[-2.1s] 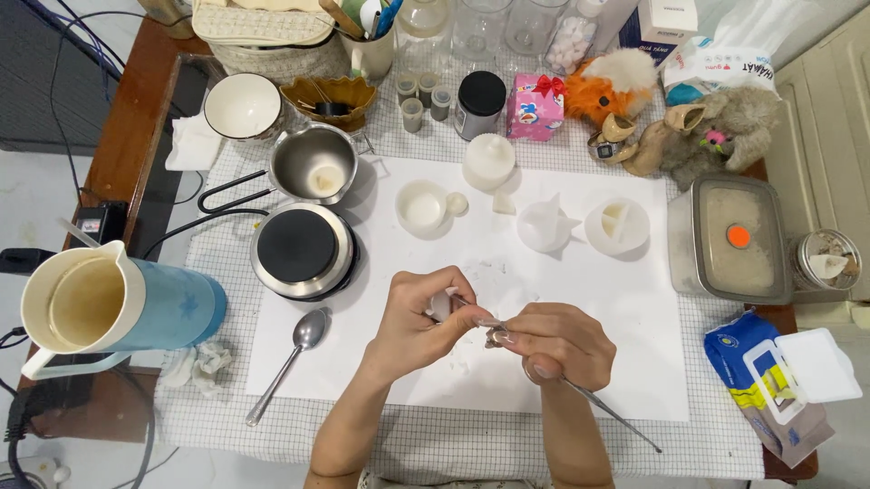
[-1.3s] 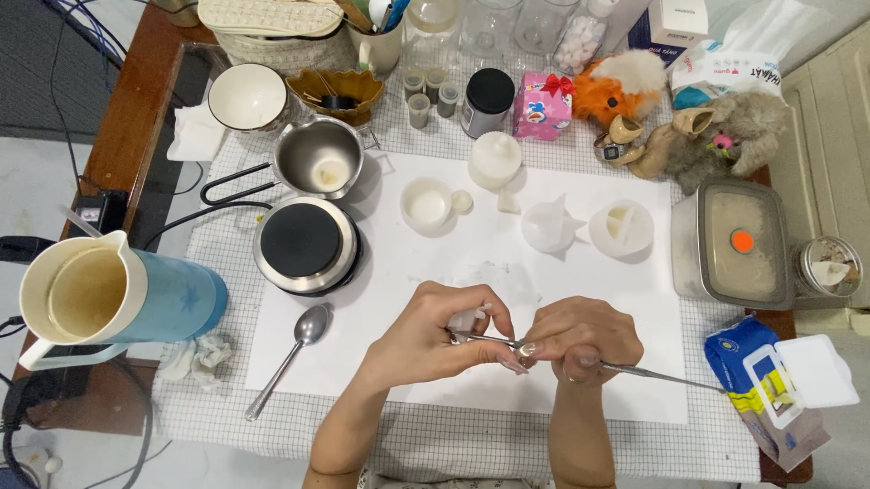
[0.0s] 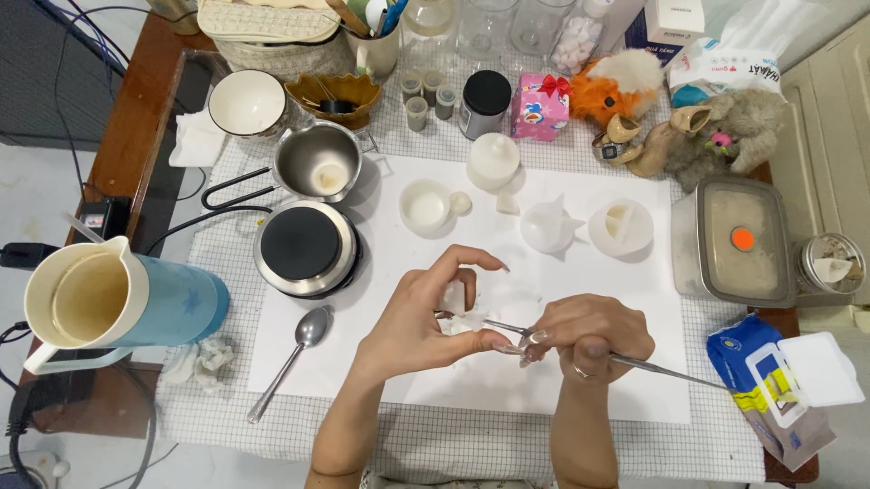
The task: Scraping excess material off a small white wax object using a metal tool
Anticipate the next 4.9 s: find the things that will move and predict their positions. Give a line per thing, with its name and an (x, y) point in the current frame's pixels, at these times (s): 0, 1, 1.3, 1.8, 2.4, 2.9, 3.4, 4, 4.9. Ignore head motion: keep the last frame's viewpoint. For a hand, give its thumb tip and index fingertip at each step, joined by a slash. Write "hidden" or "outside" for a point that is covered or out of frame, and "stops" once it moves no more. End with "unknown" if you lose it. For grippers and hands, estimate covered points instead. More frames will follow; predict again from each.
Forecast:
small white wax piece: (453, 297) (456, 316) (453, 305) (459, 298) (445, 295) (466, 295) (466, 305) (458, 313) (454, 316)
long metal carving tool: (604, 353) (618, 366) (610, 376) (634, 380) (625, 378) (614, 374) (607, 378) (590, 397) (576, 387)
left hand: (512, 346)/(497, 268) (511, 315)/(497, 328) (498, 297)/(490, 322) (494, 320)/(473, 285) (470, 287)/(488, 305) (461, 292)/(483, 253) (454, 318)/(503, 303) (512, 373)/(488, 317) (512, 345)/(486, 315)
right hand: (592, 346)/(542, 341) (587, 349)/(545, 336) (589, 366)/(540, 341) (644, 379)/(586, 350) (636, 376)/(581, 358) (606, 376)/(553, 357) (602, 378)/(547, 353) (591, 410)/(536, 374) (583, 403)/(532, 366)

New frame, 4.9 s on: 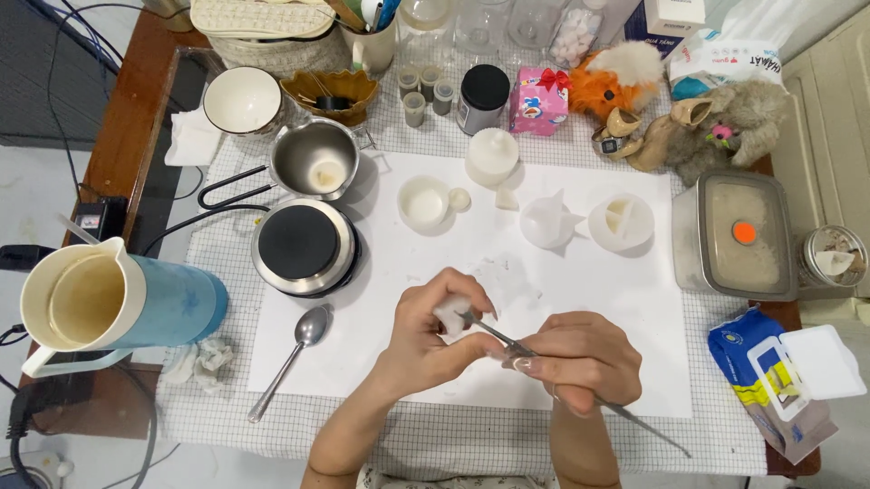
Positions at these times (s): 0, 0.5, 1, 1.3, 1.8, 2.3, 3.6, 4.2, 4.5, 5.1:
small white wax piece: (453, 314) (455, 319) (454, 322) (450, 323) (454, 324) (457, 326) (448, 325) (436, 309) (466, 298) (437, 274)
long metal carving tool: (576, 384) (577, 385) (580, 379) (586, 383) (583, 399) (582, 406) (569, 391) (632, 399) (650, 343) (510, 292)
left hand: (512, 343)/(485, 313) (506, 359)/(487, 318) (513, 375)/(478, 322) (507, 379)/(476, 318) (507, 381)/(481, 323) (508, 373)/(488, 328) (497, 326)/(489, 323) (491, 305)/(480, 314) (516, 334)/(509, 290) (418, 248)/(456, 276)
right hand: (584, 401)/(531, 363) (600, 399)/(538, 370) (612, 392)/(544, 372) (601, 387)/(543, 375) (602, 416)/(542, 384) (597, 422)/(538, 386) (571, 408)/(525, 362) (653, 413)/(605, 377) (719, 408)/(644, 349) (507, 323)/(498, 311)

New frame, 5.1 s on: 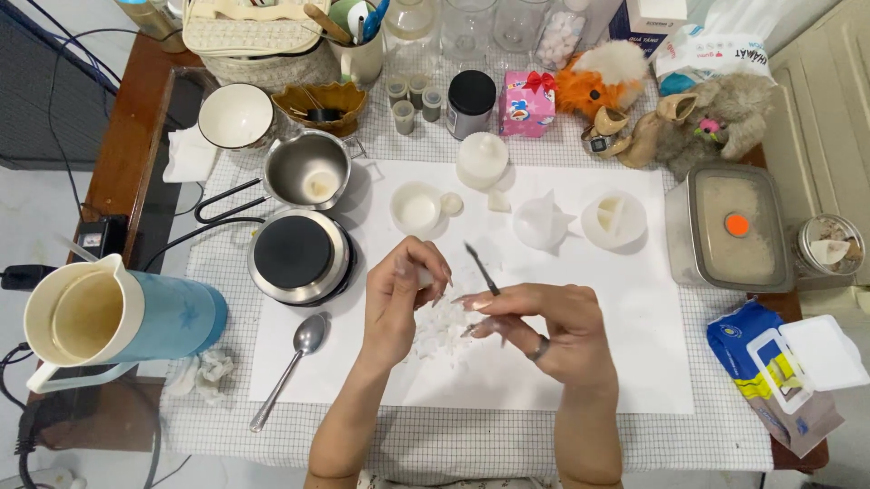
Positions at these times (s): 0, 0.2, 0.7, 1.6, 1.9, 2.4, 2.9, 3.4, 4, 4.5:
small white wax piece: (423, 277) (418, 274) (430, 295) (433, 285) (436, 287) (438, 291) (438, 298) (443, 314) (446, 316) (422, 309)
long metal carving tool: (495, 292) (499, 306) (494, 322) (498, 312) (500, 313) (517, 310) (508, 318) (508, 323) (510, 319) (496, 306)
left hand: (402, 253)/(442, 279) (467, 330)/(431, 251) (485, 335)/(457, 274) (480, 307)/(450, 257) (486, 322)/(453, 255) (484, 320)/(465, 279) (481, 329)/(459, 290) (487, 338)/(461, 301) (488, 331)/(462, 303) (449, 308)/(443, 291)
right hand: (493, 323)/(483, 312) (498, 315)/(501, 271) (487, 318)/(475, 323) (481, 311)/(473, 309) (482, 310)/(480, 304) (485, 308)/(481, 306) (489, 319)/(490, 312) (494, 324)/(481, 319) (492, 319)/(482, 317) (472, 303)/(465, 304)

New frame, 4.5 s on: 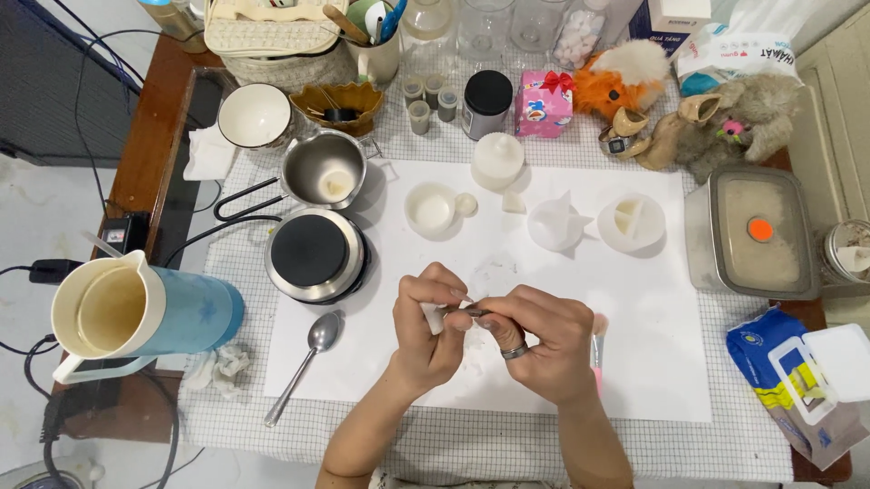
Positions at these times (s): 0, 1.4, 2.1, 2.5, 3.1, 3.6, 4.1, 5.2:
small white wax piece: (434, 316) (431, 316) (448, 298) (455, 313) (434, 314) (445, 289) (442, 308) (448, 299)
left hand: (461, 316)/(455, 299) (462, 314)/(456, 300) (488, 315)/(469, 288) (488, 329)/(477, 306) (457, 311)/(451, 298) (479, 304)/(460, 282) (474, 317)/(465, 294) (483, 311)/(465, 291)
right hand: (484, 312)/(477, 313) (473, 300)/(466, 306) (491, 307)/(487, 317) (495, 312)/(489, 317) (482, 293)/(470, 294) (486, 303)/(481, 307) stops

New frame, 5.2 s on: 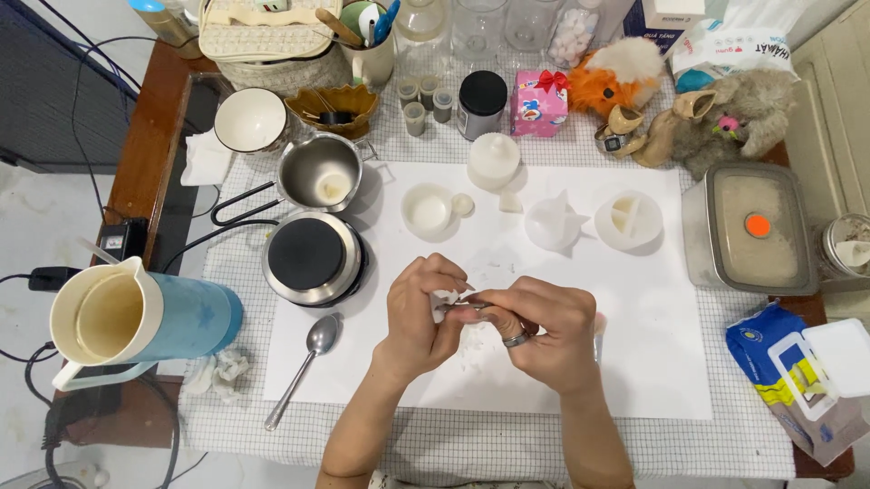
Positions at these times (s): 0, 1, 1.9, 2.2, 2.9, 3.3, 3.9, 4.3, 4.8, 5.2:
small white wax piece: (442, 302) (446, 289) (434, 295) (423, 268) (433, 274) (429, 274) (427, 272) (441, 281) (434, 291) (428, 291)
long metal carving tool: (511, 310) (513, 306) (532, 302) (522, 293) (523, 294) (518, 288) (506, 284) (515, 294) (500, 299) (500, 298)
left hand: (477, 313)/(459, 293) (481, 308)/(466, 284) (468, 278)/(448, 300) (419, 285)/(438, 262) (461, 290)/(462, 254) (456, 294)/(453, 248) (459, 308)/(456, 249) (468, 310)/(469, 265) (467, 287)/(462, 280) (459, 281)/(448, 285)
right hand: (482, 301)/(477, 304) (485, 298)/(479, 306) (480, 285)/(477, 278) (498, 285)/(491, 281) (486, 283)/(481, 285) (482, 278)/(477, 280) (483, 273)/(480, 274) (492, 282)/(486, 283) (468, 291)/(465, 290) (467, 287)/(460, 284)

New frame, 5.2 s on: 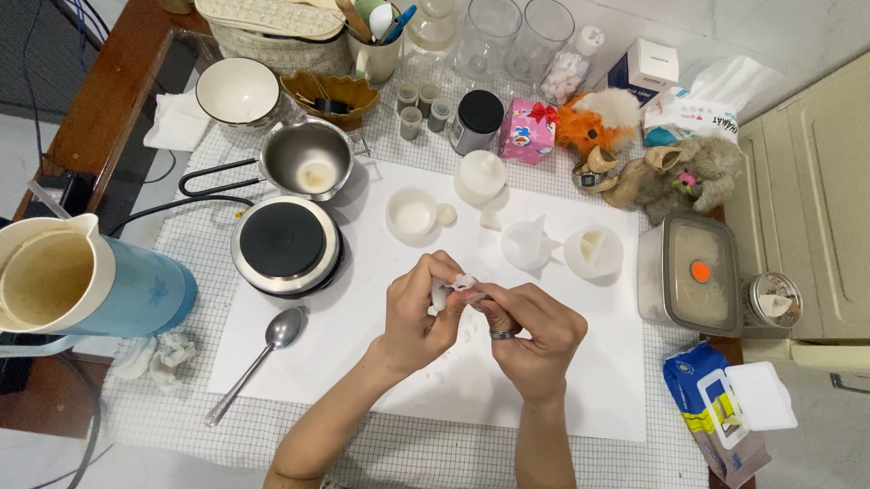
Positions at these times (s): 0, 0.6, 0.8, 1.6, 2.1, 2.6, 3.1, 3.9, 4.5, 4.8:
small white wax piece: (440, 292) (446, 286) (440, 287) (445, 280) (418, 282) (438, 264) (468, 273) (473, 285) (451, 300) (447, 294)
long metal carving tool: (514, 307) (510, 309) (509, 307) (529, 294) (548, 308) (543, 308) (532, 308) (546, 313) (544, 312) (534, 309)
left hand: (473, 286)/(460, 289) (479, 304)/(471, 281) (480, 299)/(467, 279) (465, 279)/(492, 251) (463, 268)/(464, 276) (454, 259)/(476, 230) (462, 263)/(495, 254) (494, 297)/(505, 264) (493, 293)/(474, 298) (487, 281)/(465, 293)
right hand: (483, 292)/(476, 289) (482, 304)/(474, 303) (484, 302)/(477, 298) (510, 284)/(503, 284) (514, 293)/(515, 287) (514, 297)/(511, 288) (499, 294)/(495, 290) (510, 300)/(503, 296) (506, 293)/(502, 290) (503, 287)/(495, 286)

